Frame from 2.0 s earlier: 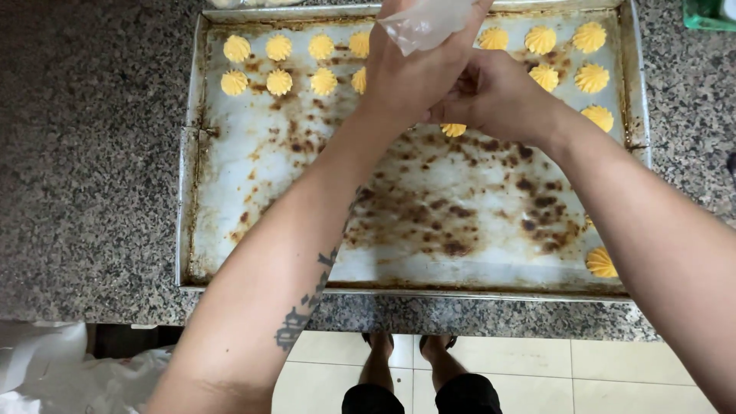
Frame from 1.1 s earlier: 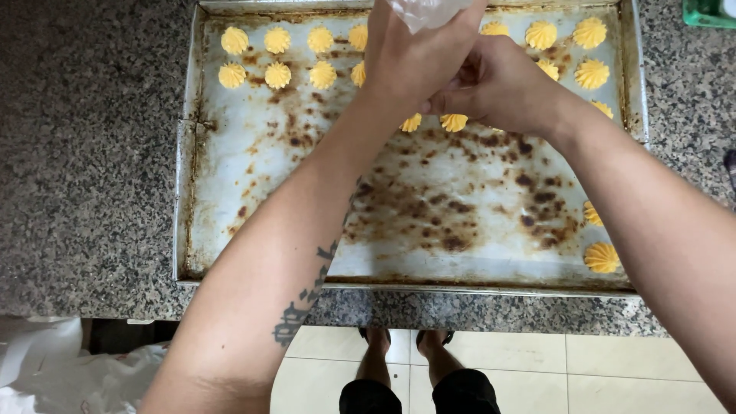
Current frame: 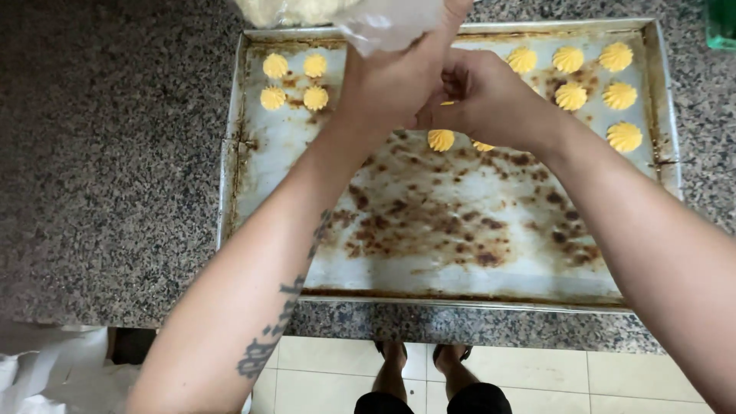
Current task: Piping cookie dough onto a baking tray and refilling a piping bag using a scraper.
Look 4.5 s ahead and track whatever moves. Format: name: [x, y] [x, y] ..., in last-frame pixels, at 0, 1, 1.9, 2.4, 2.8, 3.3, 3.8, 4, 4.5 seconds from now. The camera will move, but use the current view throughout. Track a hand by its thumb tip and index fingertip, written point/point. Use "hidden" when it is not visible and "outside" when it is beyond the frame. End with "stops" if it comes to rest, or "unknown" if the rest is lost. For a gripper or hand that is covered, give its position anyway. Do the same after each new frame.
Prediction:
clear plastic piping bag with yellow dough: [397, 28] [417, 37] [391, 32] [326, 13] [349, 39] [354, 39] [354, 41] [354, 41] [310, 48]
left hand: outside/[446, 30] [454, 15]/[441, 17] unknown
right hand: [417, 117]/[411, 94] [410, 122]/[403, 95] [410, 106]/[403, 84] [351, 121]/[355, 93] [365, 125]/[359, 101] [359, 128]/[352, 103] [356, 126]/[351, 105] [357, 128]/[351, 103] [330, 97]/[319, 66]

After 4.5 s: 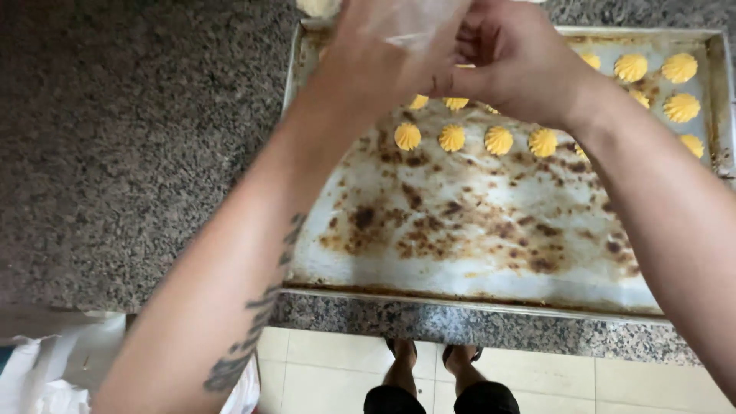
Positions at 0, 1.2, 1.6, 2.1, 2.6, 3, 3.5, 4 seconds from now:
clear plastic piping bag with yellow dough: [416, 25] [396, 19] [396, 19] [399, 18] [358, 13] [321, 8] [337, 13] [335, 12]
left hand: outside/[451, 2] [427, 4]/[419, 12] [424, 3]/[407, 3] [422, 3]/[405, 9] outside/[331, 13] outside/[339, 7] outside/[343, 0] outside
right hand: [429, 80]/[419, 46] [388, 117]/[380, 96] [391, 115]/[380, 93] [387, 115]/[376, 96] [334, 92]/[342, 80] [336, 108]/[320, 78] [340, 112]/[328, 86] [334, 106]/[323, 80]

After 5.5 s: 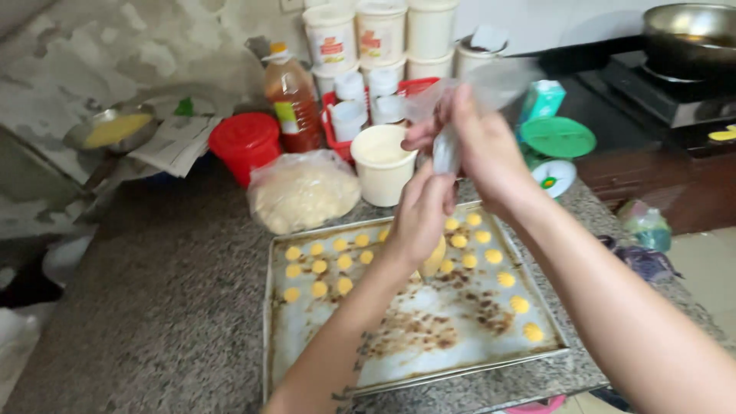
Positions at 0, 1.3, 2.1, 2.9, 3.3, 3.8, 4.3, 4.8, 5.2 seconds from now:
clear plastic piping bag with yellow dough: [444, 167] [632, 188] [496, 252] [502, 233] [515, 245] [526, 245] [526, 244] [525, 242] [522, 239]
left hand: [448, 177]/[456, 187] [651, 209]/[627, 201] [489, 263]/[487, 227] [543, 221]/[540, 227] [524, 251]/[507, 227] [542, 249]/[529, 241] [539, 246]/[524, 230] [543, 243]/[525, 233] [540, 237]/[525, 230]
right hand: [474, 80]/[442, 121] [653, 78]/[617, 102] [512, 274]/[508, 238] [516, 292]/[504, 254] [518, 287]/[508, 265] [519, 291]/[510, 270] [521, 291]/[510, 270] [523, 289]/[514, 272] [526, 286]/[517, 268]

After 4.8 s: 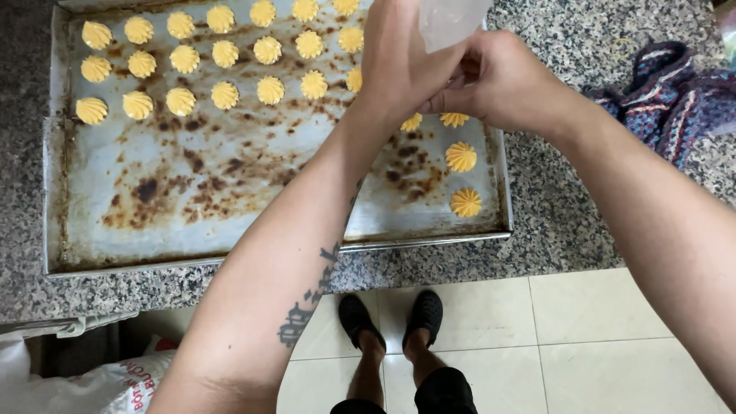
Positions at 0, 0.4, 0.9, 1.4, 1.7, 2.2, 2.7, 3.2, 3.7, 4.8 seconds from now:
clear plastic piping bag with yellow dough: [449, 25] [441, 17] [331, 9] [392, 44] [396, 40] [392, 37] [395, 35] [323, 36] [332, 25] [360, 28]
left hand: [475, 28]/[452, 6] [469, 14]/outside outside/[402, 61] [417, 45]/outside [418, 41]/[388, 0] [419, 42]/[400, 17] [415, 47]/[382, 6] [401, 7]/[399, 3] outside/[379, 14] [393, 10]/[383, 15]
right hand: [428, 106]/[425, 78] [429, 102]/[426, 71] [387, 98]/[388, 63] [396, 107]/[389, 84] [391, 111]/[385, 90] [389, 113]/[387, 92] [387, 108]/[385, 90] [367, 66]/[355, 31] [368, 112]/[367, 88] [364, 113]/[360, 93]

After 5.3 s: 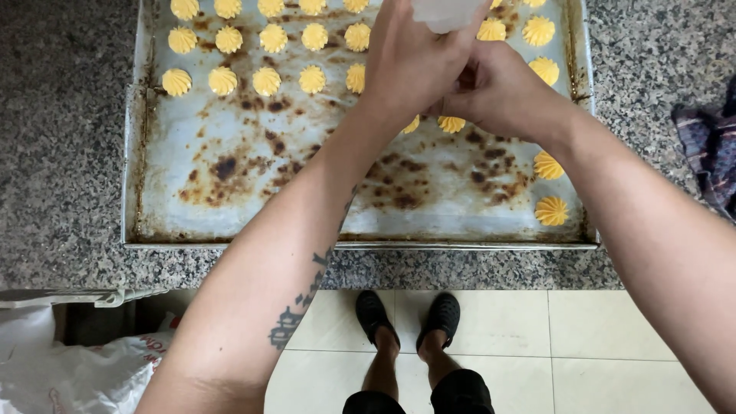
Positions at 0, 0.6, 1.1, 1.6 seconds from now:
clear plastic piping bag with yellow dough: [444, 16] outside [396, 14] [403, 20]
left hand: outside/[471, 3] outside/[416, 21] [438, 0]/[418, 36] [438, 10]/[402, 48]
right hand: [429, 107]/[424, 81] [394, 88]/[424, 69] [397, 106]/[395, 86] [391, 111]/[385, 88]

